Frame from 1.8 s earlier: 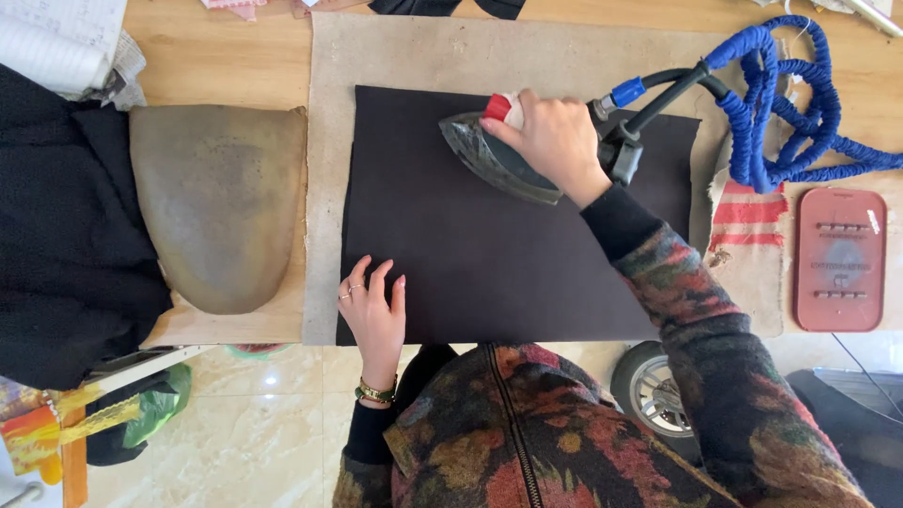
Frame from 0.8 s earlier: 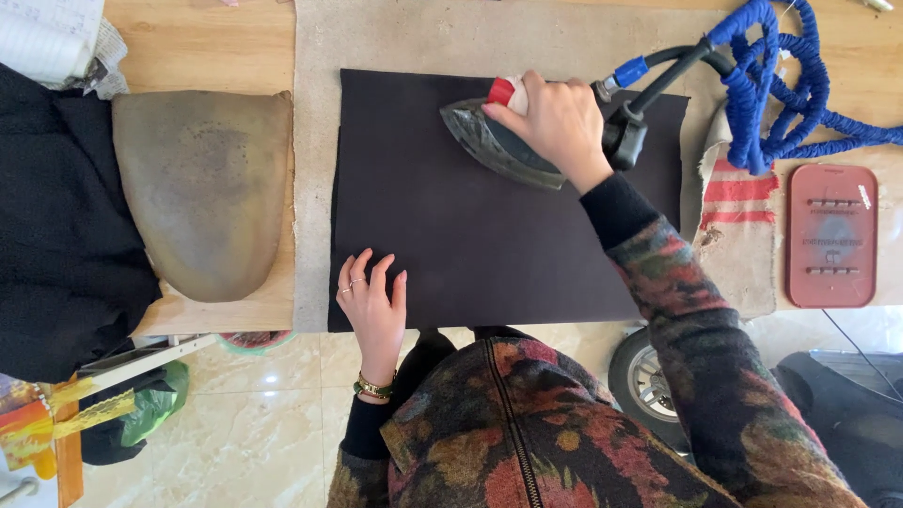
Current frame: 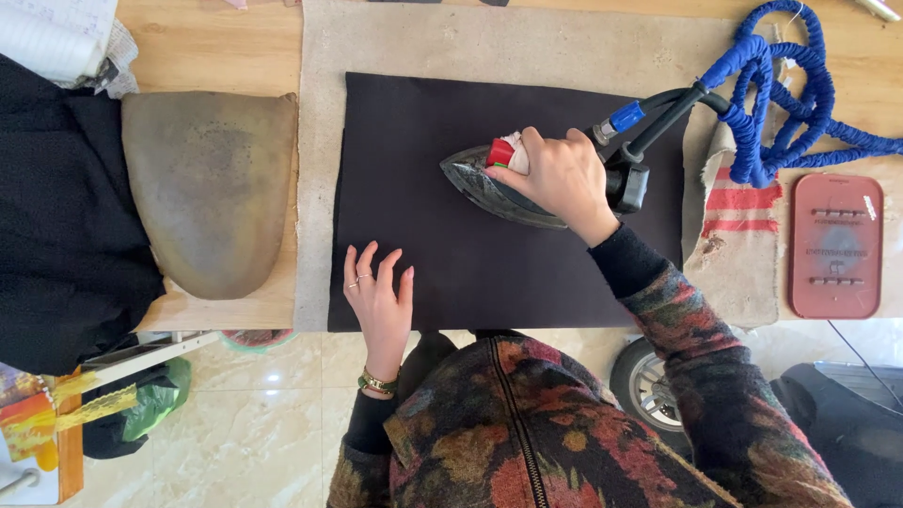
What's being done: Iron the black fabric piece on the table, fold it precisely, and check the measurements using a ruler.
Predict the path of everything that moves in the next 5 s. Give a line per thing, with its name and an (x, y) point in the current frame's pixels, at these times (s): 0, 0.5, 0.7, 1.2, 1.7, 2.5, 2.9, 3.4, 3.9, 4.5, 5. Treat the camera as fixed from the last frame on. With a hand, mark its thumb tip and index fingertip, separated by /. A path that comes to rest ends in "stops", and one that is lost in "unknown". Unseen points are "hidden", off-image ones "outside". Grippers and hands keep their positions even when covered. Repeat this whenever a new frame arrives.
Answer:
steam iron with red handle and blue hose: (542, 179) (530, 228) (530, 229) (594, 267) (840, 279) (870, 284) stops
black fabric piece: (508, 209) (508, 209) (508, 209) (508, 209) (508, 209) (508, 209) (508, 209) (505, 208) (510, 217) (504, 243) (502, 242)
left hand: (410, 269)/(401, 255) (404, 263)/(391, 249) (393, 260)/(380, 245) (385, 255)/(364, 238) (370, 242)/(341, 226) (359, 233)/(335, 223) (361, 237)/(335, 226) (355, 194)/(337, 189) (335, 198)/(338, 206) (335, 287)/(338, 295) (355, 285)/(329, 268)
right hand: (492, 174)/(530, 155) (478, 237)/(512, 211) (482, 242)/(514, 210) (569, 259)/(581, 254) (855, 262)/(869, 252) (688, 206)/(696, 177) (726, 154)/(743, 135) (672, 209)/(681, 204) (709, 215)/(711, 214) (694, 304)/(696, 298) (600, 250)/(615, 233)

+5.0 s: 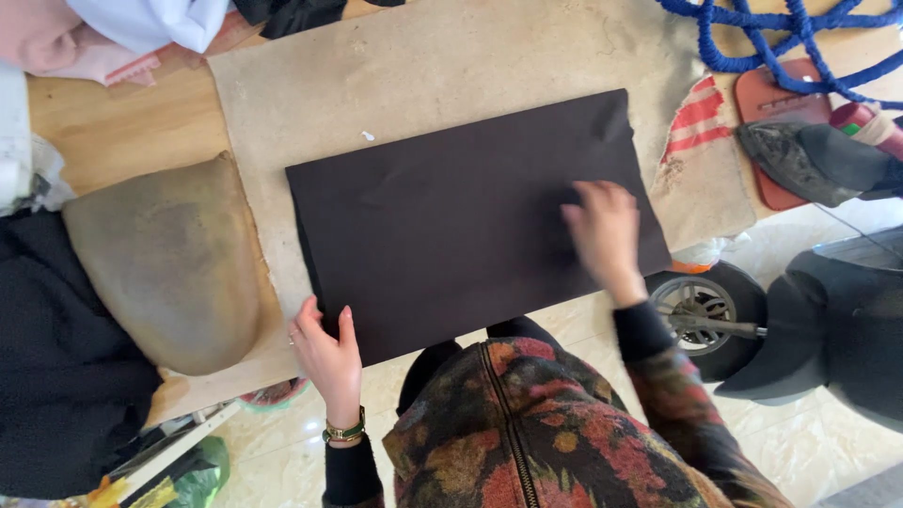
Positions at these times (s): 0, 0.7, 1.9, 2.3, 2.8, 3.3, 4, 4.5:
steam iron with red handle and blue hose: (827, 155) (827, 155) (592, 160) (604, 167) (599, 150) (515, 181) (487, 176) (505, 182)
left hand: (344, 311)/(314, 303) (533, 248)/(519, 221) (572, 285)/(567, 258) (571, 283)/(565, 257) (569, 283)/(564, 260) (547, 282)/(542, 261) stops
right hand: (569, 206)/(578, 185) (800, 142)/(876, 95) (562, 170)/(592, 140) (577, 177)/(612, 152) (573, 162)/(608, 130) (476, 197)/(504, 167) (444, 188)/(475, 162) (466, 196)/(492, 165)

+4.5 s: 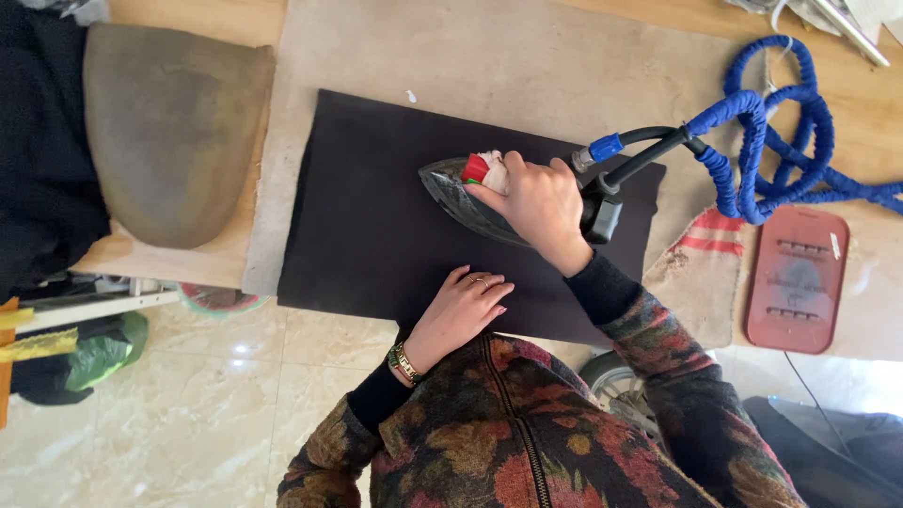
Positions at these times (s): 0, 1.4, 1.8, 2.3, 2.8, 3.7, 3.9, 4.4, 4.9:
steam iron with red handle and blue hose: (516, 198) (421, 186) (500, 224) (678, 285) (851, 323) (878, 315) (872, 314) (843, 308) (843, 308)
left hand: (506, 310)/(511, 287) (487, 306)/(489, 283) (496, 313)/(498, 291) (512, 316)/(518, 292) (528, 312)/(537, 289) (517, 294)/(523, 272) (496, 287)/(501, 266) (294, 293)/(267, 274) (329, 297)/(308, 273)
right hand: (473, 192)/(511, 175) (376, 182)/(411, 154) (461, 220)/(493, 193) (637, 292)/(666, 249) (839, 312)/(862, 312) (878, 366)/outside (872, 360)/outside (691, 330)/(690, 340) (570, 330)/(582, 312)

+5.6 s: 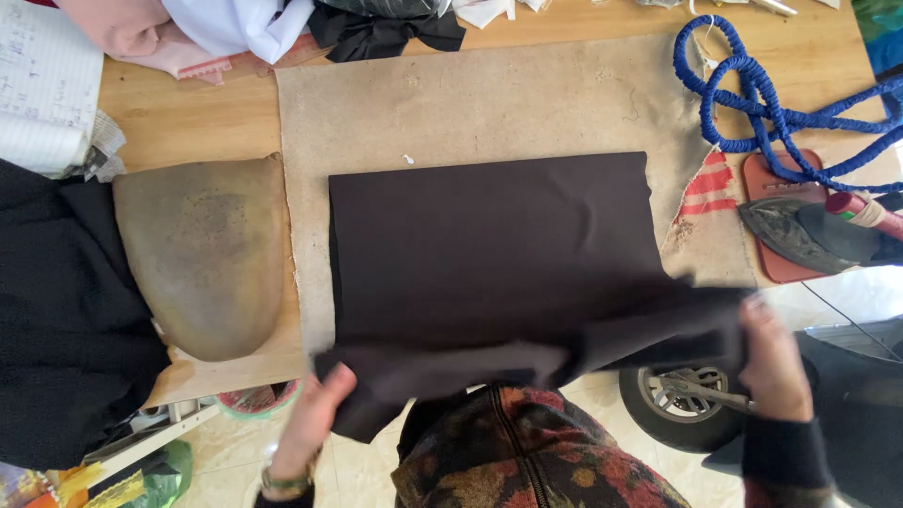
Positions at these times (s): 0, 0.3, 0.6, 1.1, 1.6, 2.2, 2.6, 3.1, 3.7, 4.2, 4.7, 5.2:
black fabric piece: (501, 275) (546, 182) (510, 25) (504, 78) (486, 129) (500, 159) (493, 189) (490, 189) (498, 176) (487, 171) (486, 157) (487, 169)
left hand: (345, 365)/(348, 347) (314, 236)/(266, 136) (250, 17)/outside (298, 84)/(320, 76) (371, 252)/(337, 233) (322, 268)/(311, 264) (398, 316)/(379, 306) (463, 349)/(459, 346) (436, 314)/(440, 312) (414, 295)/(413, 284) unknown

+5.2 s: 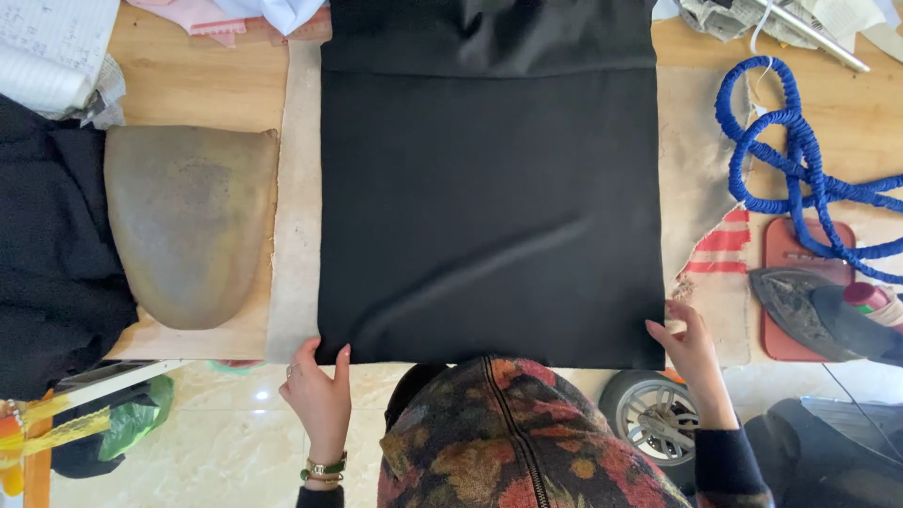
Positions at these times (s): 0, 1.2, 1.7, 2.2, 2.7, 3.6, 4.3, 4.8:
black fabric piece: (490, 183) (489, 108) (489, 109) (499, 123) (483, 175) (495, 150) (485, 157) (481, 150)
left hand: (344, 348)/(319, 342) (350, 152)/(329, 144) (345, 186)/(321, 198) (302, 190)/(300, 213) (324, 265)/(306, 260) outside (348, 95)/(332, 112) (317, 94)/(300, 101)
right hand: (655, 321)/(670, 300) (667, 130)/(682, 125) (638, 189)/(652, 201) (708, 192)/(720, 176) (653, 262)/(661, 250) outside (622, 87)/(645, 78) (641, 77)/(655, 72)

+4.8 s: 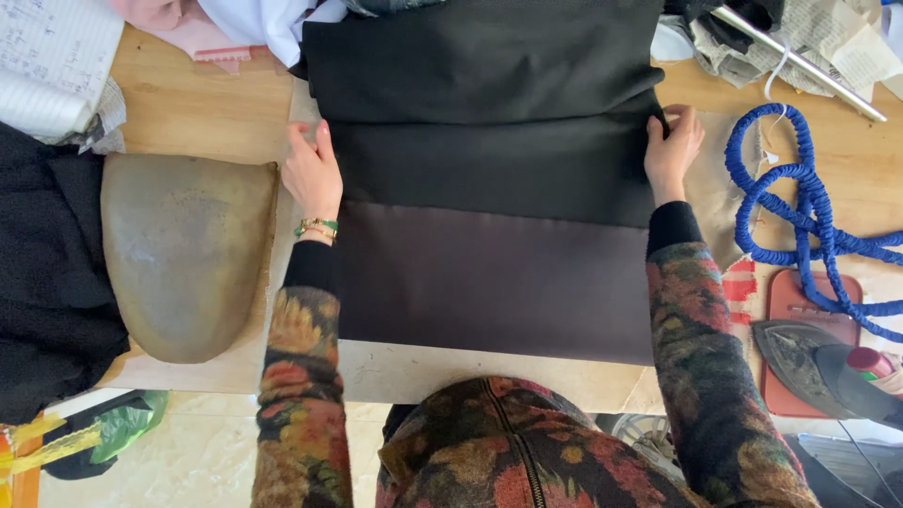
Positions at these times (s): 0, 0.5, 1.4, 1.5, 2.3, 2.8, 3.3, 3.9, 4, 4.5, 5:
black fabric piece: (490, 186) (492, 192) (495, 165) (495, 165) (492, 191) (490, 187) (484, 186) (489, 183) stops
left hand: (325, 127)/(307, 132) (366, 222)/(354, 194) (342, 238)/(313, 222) (338, 265)/(308, 250) (326, 304)/(316, 315) (355, 143)/(333, 146) (322, 134)/(315, 130) (463, 215)/(459, 185) (433, 194)/(423, 156) (351, 178)/(331, 151) (357, 190)/(345, 187)
right hand: (656, 117)/(671, 114) (619, 244)/(633, 223) (657, 243)/(683, 230) (655, 269)/(680, 258) (653, 318)/(661, 323) (630, 151)/(656, 134) (623, 125)/(633, 127) (478, 222)/(469, 181) (505, 191)/(498, 156) (657, 161)/(676, 139) (636, 214)/(650, 207)

